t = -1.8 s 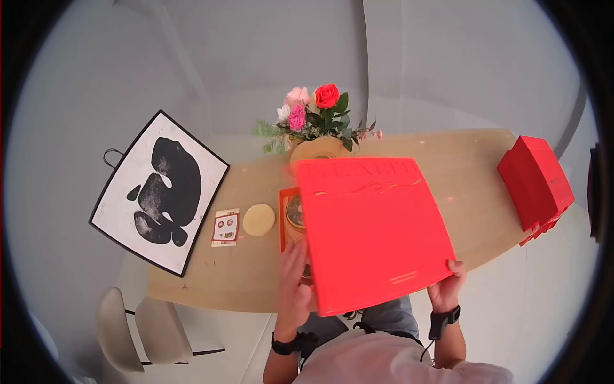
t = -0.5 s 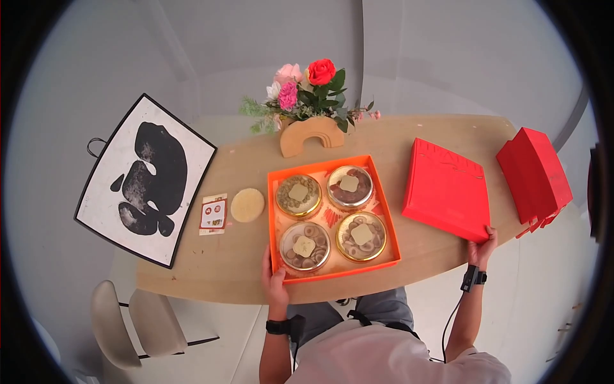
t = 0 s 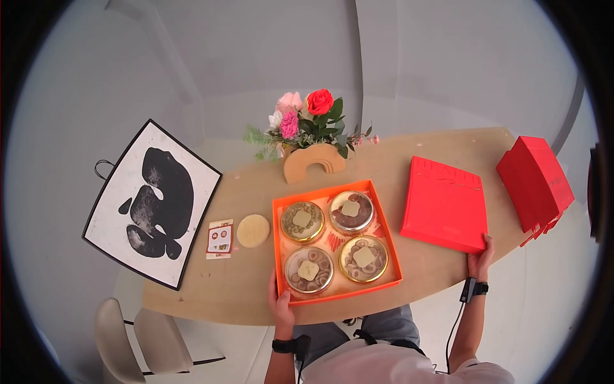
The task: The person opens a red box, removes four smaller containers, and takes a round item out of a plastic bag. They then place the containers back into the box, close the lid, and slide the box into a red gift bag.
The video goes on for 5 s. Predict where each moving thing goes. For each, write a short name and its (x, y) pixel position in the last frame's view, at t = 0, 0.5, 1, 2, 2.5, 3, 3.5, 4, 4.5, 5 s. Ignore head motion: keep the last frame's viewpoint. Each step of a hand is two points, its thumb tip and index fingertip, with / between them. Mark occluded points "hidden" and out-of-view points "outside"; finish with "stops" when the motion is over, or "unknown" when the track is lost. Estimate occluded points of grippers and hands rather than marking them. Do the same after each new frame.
right hand: (487, 234)/(482, 229) (485, 217)/(485, 214) (479, 218)/(482, 212) (354, 282)/(365, 231) (355, 271)/(370, 229) (375, 260)/(369, 234) (374, 257)/(368, 237) (367, 258)/(367, 237) (366, 258)/(368, 237) unknown

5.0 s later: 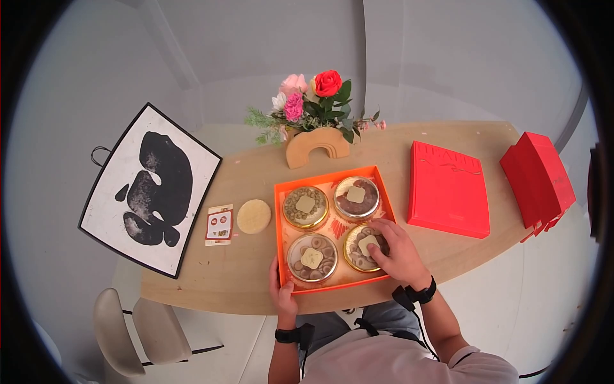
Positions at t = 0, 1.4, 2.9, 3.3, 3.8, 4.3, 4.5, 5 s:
round pale yellow disc with white backing: (253, 216) (253, 216) (257, 219) (247, 209) (264, 230) (267, 231) (265, 236) (263, 240)
left hand: (288, 282)/(276, 256) (289, 281)/(278, 255) (263, 234)/(246, 204) (251, 219)/(242, 205) (269, 248)/(263, 225) (273, 246)/(262, 229) (270, 253)/(258, 234) (270, 255)/(255, 236)

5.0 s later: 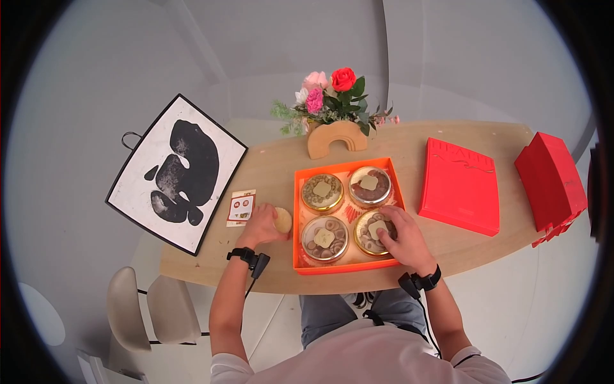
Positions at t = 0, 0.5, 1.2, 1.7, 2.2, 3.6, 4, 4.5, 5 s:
round pale yellow disc with white backing: (281, 220) (276, 213) (349, 224) (353, 234) (269, 233) (235, 222) stops
left hand: (286, 236)/(274, 218) (279, 227)/(265, 212) (363, 247)/(341, 204) (334, 254)/(327, 217) (256, 241)/(241, 223) (343, 249)/(327, 227) stops
right hand: (382, 232)/(384, 211) (381, 233)/(384, 211) (363, 229)/(357, 224) (375, 225)/(367, 217) (382, 229)/(378, 232) (363, 250)/(381, 213) (366, 252)/(379, 212) (363, 253)/(382, 206) (367, 251)/(382, 203)

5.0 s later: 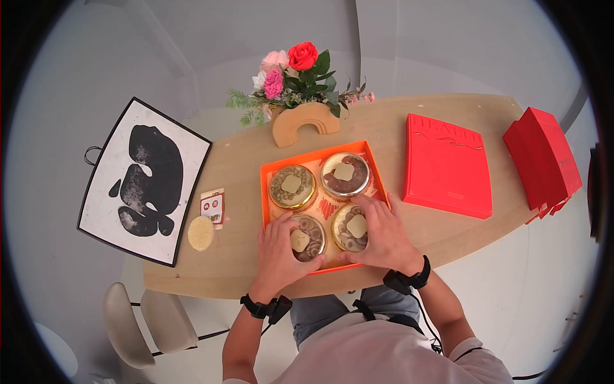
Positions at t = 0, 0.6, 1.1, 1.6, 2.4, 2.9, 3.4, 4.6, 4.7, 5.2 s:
right hand: (347, 253)/(359, 198) (346, 253)/(360, 196) (346, 252)/(360, 196) (346, 252)/(358, 200) (346, 252)/(357, 201) (346, 253)/(358, 204) (343, 255)/(358, 204) (342, 196)/(348, 153) (343, 195)/(347, 152) (336, 200)/(339, 153)

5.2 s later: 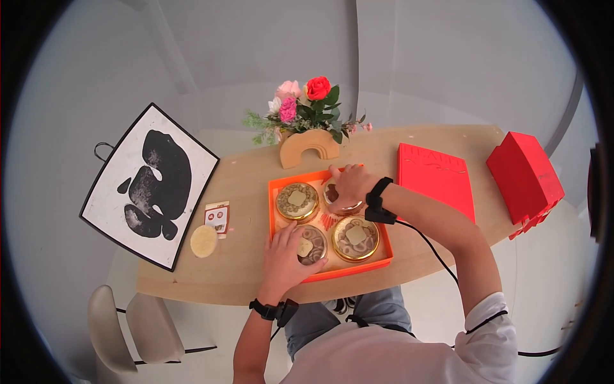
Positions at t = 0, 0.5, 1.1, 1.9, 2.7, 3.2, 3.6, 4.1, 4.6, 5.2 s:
right hand: (336, 213)/(340, 173) (338, 214)/(336, 176) (362, 209)/(327, 182) (360, 209)/(330, 178) (354, 211)/(333, 183) (366, 211)/(328, 184) (366, 210)/(322, 188) (369, 209)/(324, 183) (365, 208)/(321, 186) (372, 204)/(325, 186)

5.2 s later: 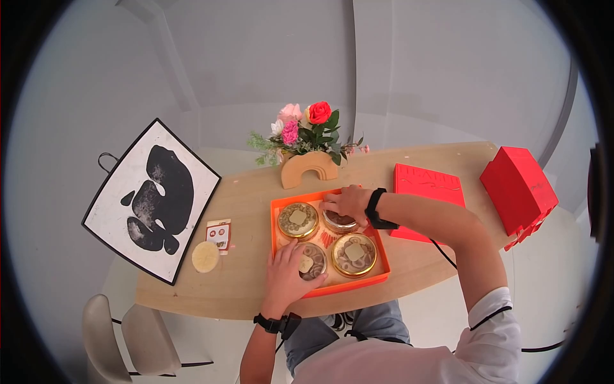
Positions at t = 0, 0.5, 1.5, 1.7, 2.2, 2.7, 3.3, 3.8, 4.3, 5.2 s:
right hand: (369, 223)/(324, 206) (365, 228)/(323, 200) (365, 224)/(320, 212) (365, 226)/(324, 208) (363, 229)/(325, 203) (363, 226)/(323, 207) (363, 229)/(326, 202) (365, 227)/(326, 200) (360, 230)/(324, 206) (358, 229)/(321, 204)

